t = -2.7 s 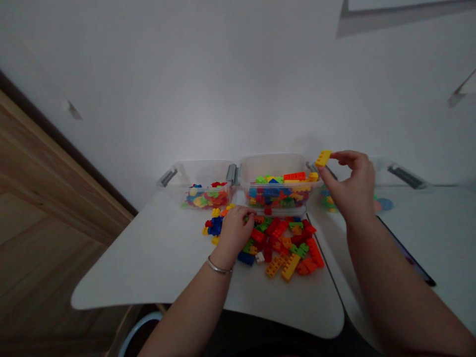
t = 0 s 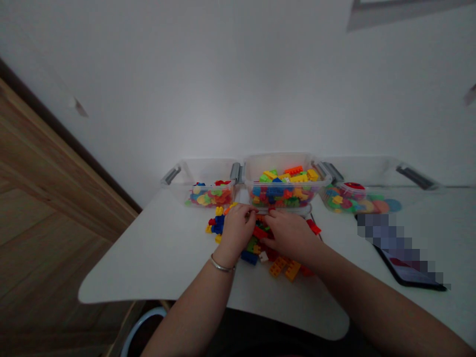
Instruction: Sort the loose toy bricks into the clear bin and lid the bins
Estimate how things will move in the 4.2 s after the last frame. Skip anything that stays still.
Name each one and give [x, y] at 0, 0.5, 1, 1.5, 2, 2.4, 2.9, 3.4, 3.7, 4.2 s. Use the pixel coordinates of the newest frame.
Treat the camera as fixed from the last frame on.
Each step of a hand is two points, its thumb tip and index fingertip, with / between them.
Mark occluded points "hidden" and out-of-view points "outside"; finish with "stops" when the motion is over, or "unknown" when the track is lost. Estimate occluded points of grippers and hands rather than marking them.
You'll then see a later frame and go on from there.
long orange toy brick: [260, 233] [260, 232] [263, 228] [317, 161] [302, 172] hidden hidden hidden hidden hidden
left hand: [252, 212]/[257, 213] [251, 208]/[257, 213] [249, 207]/[256, 213] [253, 211]/[258, 213] [254, 212]/[259, 214] [254, 211]/[259, 214] [254, 212]/[258, 213] [255, 212]/[259, 215] [256, 212]/[260, 215] [264, 217]/[266, 215]
right hand: [263, 237]/[265, 227] [267, 234]/[268, 226] [273, 229]/[272, 223] [318, 173]/[324, 169] [310, 178]/[316, 175] [314, 175]/[318, 171] [286, 223]/[277, 222] [283, 222]/[280, 222] [285, 219]/[280, 220] [287, 217]/[287, 220]

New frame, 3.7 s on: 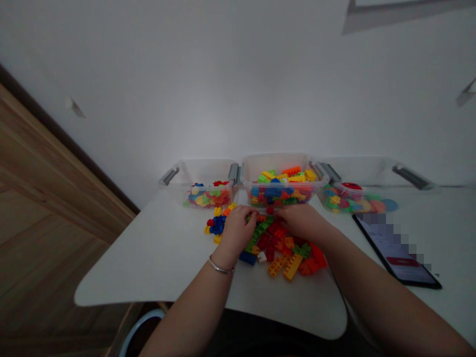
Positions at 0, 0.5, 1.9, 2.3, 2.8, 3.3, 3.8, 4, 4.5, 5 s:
long red toy brick: [274, 227] [276, 224] [291, 189] [300, 169] [289, 180] stops
orange toy brick: [283, 231] [283, 231] [283, 231] [283, 231] [283, 231] [283, 231] [283, 231] [282, 232] [282, 218] [310, 169]
right hand: [283, 220]/[278, 220] [286, 217]/[286, 221] [301, 194]/[295, 185] [306, 178]/[308, 170] [310, 176]/[311, 168] [301, 223]/[294, 219] [294, 226]/[286, 224] [293, 227]/[286, 228] [287, 220]/[282, 217] [313, 176]/[321, 178]

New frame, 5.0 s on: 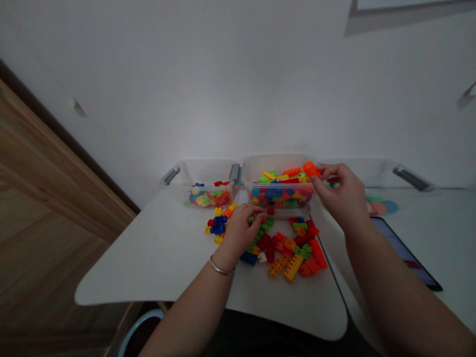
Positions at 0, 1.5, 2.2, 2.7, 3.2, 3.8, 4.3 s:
orange toy brick: [312, 170] [304, 180] stops
small yellow toy brick: [289, 244] [289, 244] [291, 231] [332, 165] [315, 173] [312, 176] [312, 176]
right hand: [314, 177]/[322, 179] [293, 238]/[283, 234] [299, 235]/[287, 230] [331, 171]/[334, 158] [318, 178]/[320, 165] [314, 182]/[312, 170] [274, 215]/[267, 212]

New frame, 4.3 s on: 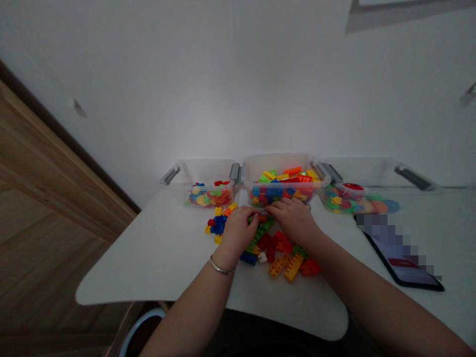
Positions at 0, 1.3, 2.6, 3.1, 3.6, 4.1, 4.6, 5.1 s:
small green toy brick: [270, 221] [270, 221] [270, 221] [272, 220] [274, 200] [305, 174] [299, 181] [299, 181]
right hand: [274, 215]/[268, 212] [303, 185]/[303, 179] [277, 221]/[271, 220] [278, 219]/[278, 222] [282, 205]/[281, 206] [309, 181]/[309, 182] [310, 180]/[308, 179] [273, 219]/[264, 217]

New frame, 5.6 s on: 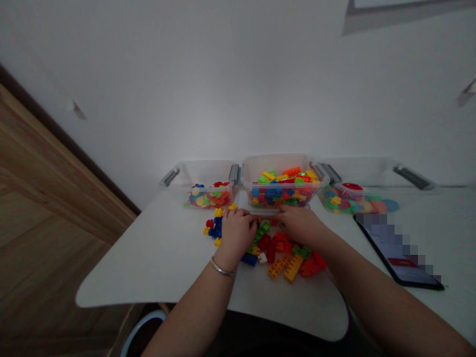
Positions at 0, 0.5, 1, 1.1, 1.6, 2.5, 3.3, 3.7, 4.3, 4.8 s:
narrow orange toy brick: [263, 220] [263, 220] [268, 220] [273, 204] [304, 177] hidden hidden hidden hidden hidden
right hand: [282, 221]/[273, 221] [282, 221]/[276, 222] [275, 218]/[270, 216] [278, 208]/[269, 203] [305, 181]/[306, 175] [289, 196]/[284, 180] [291, 194]/[285, 180] [277, 217]/[267, 217] [283, 219]/[276, 219] [280, 221]/[277, 222]

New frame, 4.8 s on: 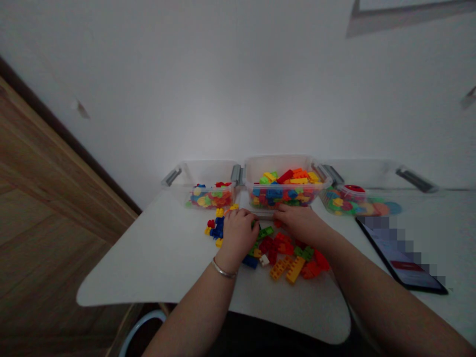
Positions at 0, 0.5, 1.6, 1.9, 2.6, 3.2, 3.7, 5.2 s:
long green toy brick: [266, 232] [266, 232] [266, 232] [266, 231] [280, 210] [299, 182] [290, 184] [290, 184]
small red-orange toy brick: hidden hidden hidden hidden [280, 237] [280, 237] [280, 237] [275, 228]
right hand: [282, 222]/[278, 223] [312, 181]/[312, 170] [279, 225]/[271, 223] [275, 232]/[269, 227] [293, 211]/[287, 205] [310, 183]/[309, 182] [309, 190]/[301, 182] [280, 229]/[276, 227]

